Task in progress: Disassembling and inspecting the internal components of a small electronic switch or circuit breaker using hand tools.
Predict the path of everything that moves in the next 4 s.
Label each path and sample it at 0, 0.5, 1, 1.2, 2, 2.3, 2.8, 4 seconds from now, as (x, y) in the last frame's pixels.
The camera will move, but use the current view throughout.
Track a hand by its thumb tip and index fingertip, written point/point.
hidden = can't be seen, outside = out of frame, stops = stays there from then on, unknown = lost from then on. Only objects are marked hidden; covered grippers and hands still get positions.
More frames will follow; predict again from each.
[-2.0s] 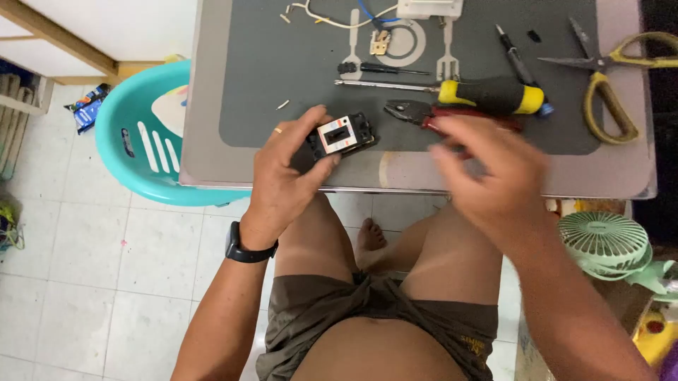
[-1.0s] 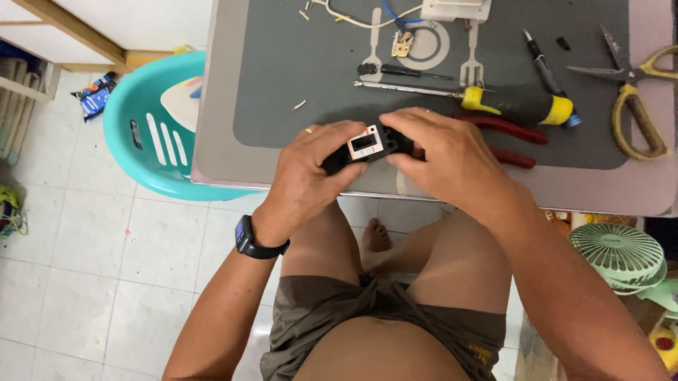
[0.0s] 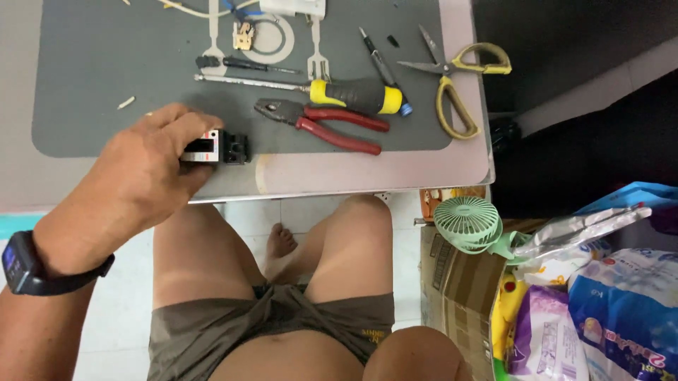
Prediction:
black circuit breaker cover with white label: (207, 146) (196, 191) (199, 222) (175, 214) (138, 261) (135, 268) (129, 266) (123, 248)
black circuit breaker base with brass terminals: hidden (249, 195) (235, 238) (234, 239) (191, 292) (182, 308) (184, 321) (317, 286)
left hand: (200, 169)/(218, 124) (218, 215)/(217, 164) (172, 207)/(210, 181) (177, 215)/(184, 177) (160, 293)/(150, 216) (149, 311)/(149, 225) (123, 299)/(151, 213) (160, 287)/(145, 198)
right hand: (283, 157)/(305, 40) (242, 229)/(248, 156) (265, 216)/(243, 217) (263, 229)/(244, 233) (214, 287)/(173, 305) (211, 294)/(154, 330) (185, 321)/(149, 353) (290, 291)/(341, 255)

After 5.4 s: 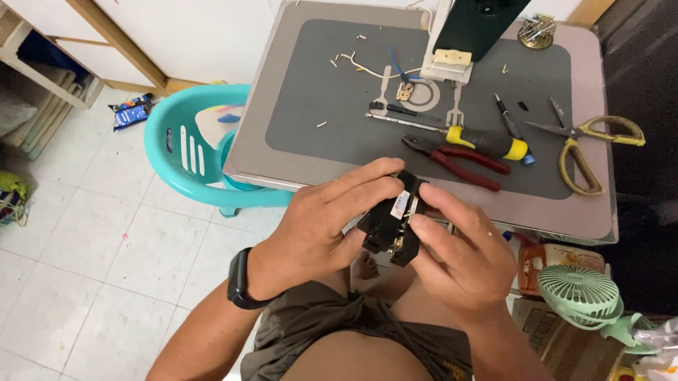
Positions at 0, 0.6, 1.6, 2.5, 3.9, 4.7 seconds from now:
black circuit breaker cover with white label: (388, 214) (381, 217) (403, 222) (403, 182) (404, 203) (406, 209)
black circuit breaker base with brass terminals: (409, 228) (420, 221) hidden hidden (409, 223) (386, 204)
left hand: (355, 216)/(397, 185) (382, 248)/(398, 195) (395, 220)/(411, 189) (405, 184)/(406, 145) (412, 229)/(398, 187) (380, 229)/(384, 180)
right hand: (421, 219)/(417, 222) (397, 239)/(416, 199) (399, 243)/(393, 212) (420, 196)/(411, 162) (408, 227)/(443, 175) (407, 225)/(422, 193)

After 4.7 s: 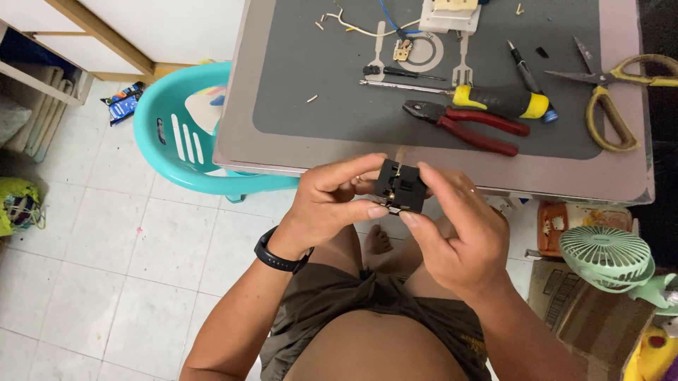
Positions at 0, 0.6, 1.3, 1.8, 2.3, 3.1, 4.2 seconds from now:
black circuit breaker cover with white label: (409, 188) (415, 185) (428, 188) (450, 153) (427, 140) (424, 140) (428, 147)
black circuit breaker base with brass terminals: (386, 184) (391, 186) (408, 183) (391, 165) (368, 162) (372, 157) (379, 168)
left hand: (382, 212)/(381, 158) (397, 208)/(402, 156) (417, 197)/(422, 171) (383, 163)/(400, 141) (356, 177)/(367, 135) (351, 170)/(374, 119) (375, 167)/(380, 146)
right hand: (411, 206)/(425, 169) (422, 194)/(430, 157) (433, 170)/(417, 142) (455, 143)/(460, 122) (425, 147)/(435, 114) (423, 145)/(419, 119) (447, 151)/(436, 116)

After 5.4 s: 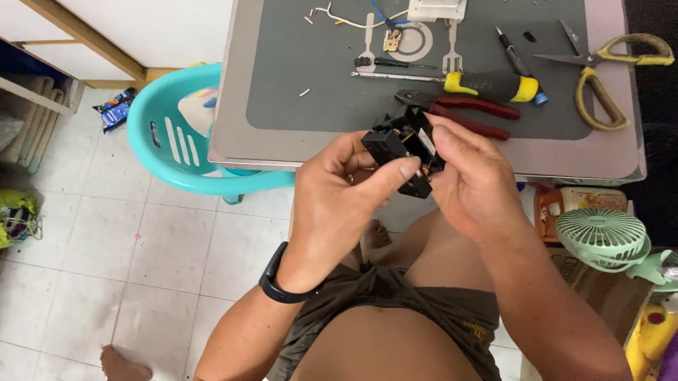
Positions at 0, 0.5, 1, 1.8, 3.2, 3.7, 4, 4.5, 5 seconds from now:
black circuit breaker cover with white label: (421, 135) (421, 138) (425, 145) (421, 156) (421, 150) (399, 178) (405, 181) (398, 184) (397, 184)
black circuit breaker base with brass terminals: (396, 163) (394, 162) (405, 164) (398, 170) (398, 161) (393, 198) stops
left hand: (411, 162)/(398, 148) (410, 165)/(403, 132) (405, 164)/(409, 127) (396, 164)/(397, 128) (397, 165)/(388, 115) (386, 199)/(399, 147) (392, 204)/(394, 150) (390, 213)/(393, 155) (393, 200)/(397, 158)
right hand: (442, 129)/(413, 111) (445, 131)/(420, 109) (440, 147)/(431, 114) (434, 170)/(434, 130) (400, 173)/(431, 118) (405, 199)/(407, 152) (390, 200)/(409, 157) (392, 188)/(405, 159) (387, 180)/(399, 147)

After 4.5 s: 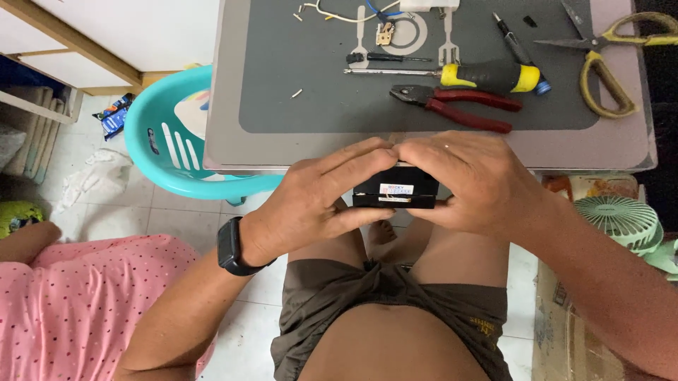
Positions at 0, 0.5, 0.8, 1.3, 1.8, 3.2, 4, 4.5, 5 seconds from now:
black circuit breaker cover with white label: (395, 183) (394, 184) (397, 183) (394, 182) (395, 184) (392, 181) (383, 199) (379, 179) (373, 178)
black circuit breaker base with brass terminals: (394, 202) (395, 201) (397, 204) (394, 201) (397, 203) (366, 179) (375, 222) (372, 203) (372, 205)
left hand: (388, 213)/(388, 154) (391, 200)/(391, 157) (396, 218)/(383, 154) (396, 215)/(386, 157) (407, 212)/(384, 168) (355, 177)/(402, 183) (380, 213)/(375, 177) (371, 195)/(361, 163) (355, 205)/(338, 135)
right hand: (389, 187)/(401, 157) (383, 179)/(394, 145) (382, 207)/(397, 156) (384, 213)/(392, 167) (384, 242)/(391, 166) (366, 209)/(410, 151) (385, 205)/(391, 162) (373, 220)/(405, 158) (381, 217)/(396, 162)

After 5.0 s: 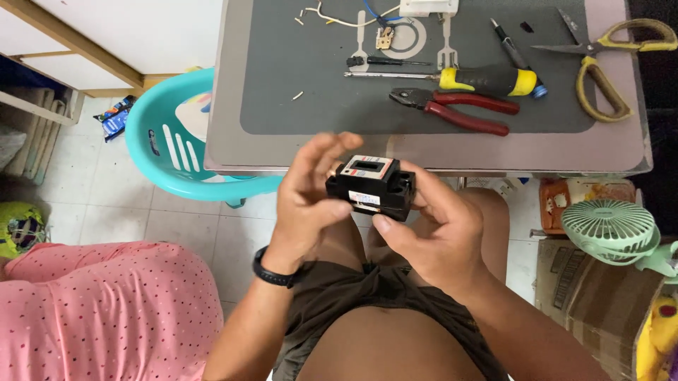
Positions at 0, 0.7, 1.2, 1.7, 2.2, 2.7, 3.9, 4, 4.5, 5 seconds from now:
black circuit breaker cover with white label: (370, 180) (357, 188) (345, 213) (343, 214) (329, 183) (321, 214) (325, 198) (324, 199) (314, 202) (350, 176)
left hand: (351, 206)/(335, 137) (340, 216)/(359, 176) (336, 237)/(337, 196) (331, 235)/(328, 207) (305, 194)/(326, 152) (296, 233)/(316, 197) (300, 232)/(306, 193) (296, 233)/(302, 193) (289, 244)/(296, 191) (333, 203)/(311, 125)
right hand: (378, 218)/(392, 164) (362, 219)/(382, 165) (361, 214)/(371, 184) (362, 216)/(373, 180) (342, 224)/(368, 177) (355, 221)/(367, 207) (355, 202)/(366, 167) (353, 205)/(364, 169) (353, 225)/(364, 176) (376, 201)/(385, 168)

